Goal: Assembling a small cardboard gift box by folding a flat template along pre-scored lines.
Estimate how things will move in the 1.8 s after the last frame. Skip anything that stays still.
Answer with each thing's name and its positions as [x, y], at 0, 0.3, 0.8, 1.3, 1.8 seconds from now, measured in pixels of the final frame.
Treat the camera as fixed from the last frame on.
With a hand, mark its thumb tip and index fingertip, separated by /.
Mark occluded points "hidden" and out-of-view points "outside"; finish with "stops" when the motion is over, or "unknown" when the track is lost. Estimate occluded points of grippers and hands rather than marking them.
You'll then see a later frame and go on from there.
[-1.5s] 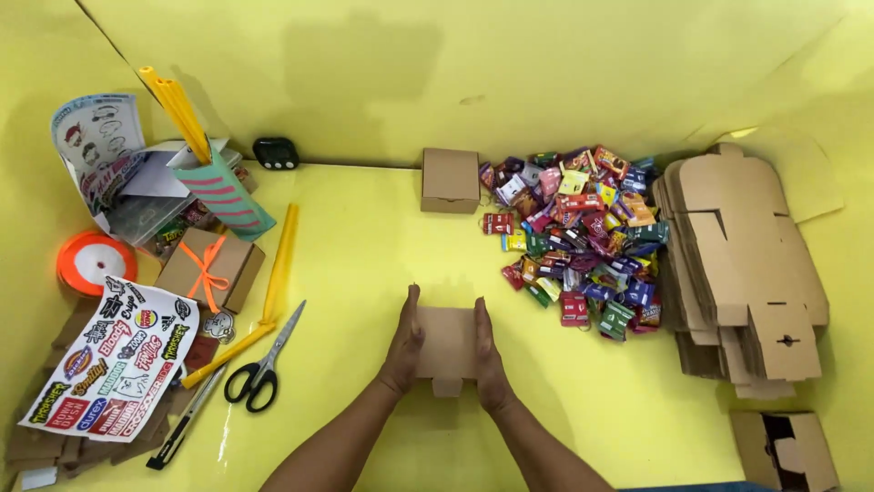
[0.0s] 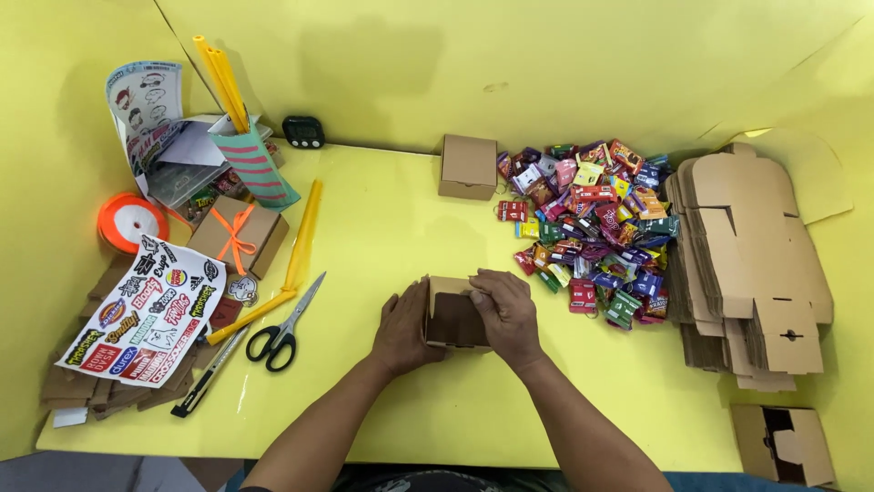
left hand: [447, 355]/[427, 281] [450, 361]/[423, 281] [442, 340]/[418, 297] [443, 340]/[424, 299] [445, 322]/[423, 291]
right hand: [472, 293]/[470, 283] [504, 300]/[510, 264] [477, 351]/[482, 324] [462, 327]/[479, 293] [471, 361]/[494, 327]

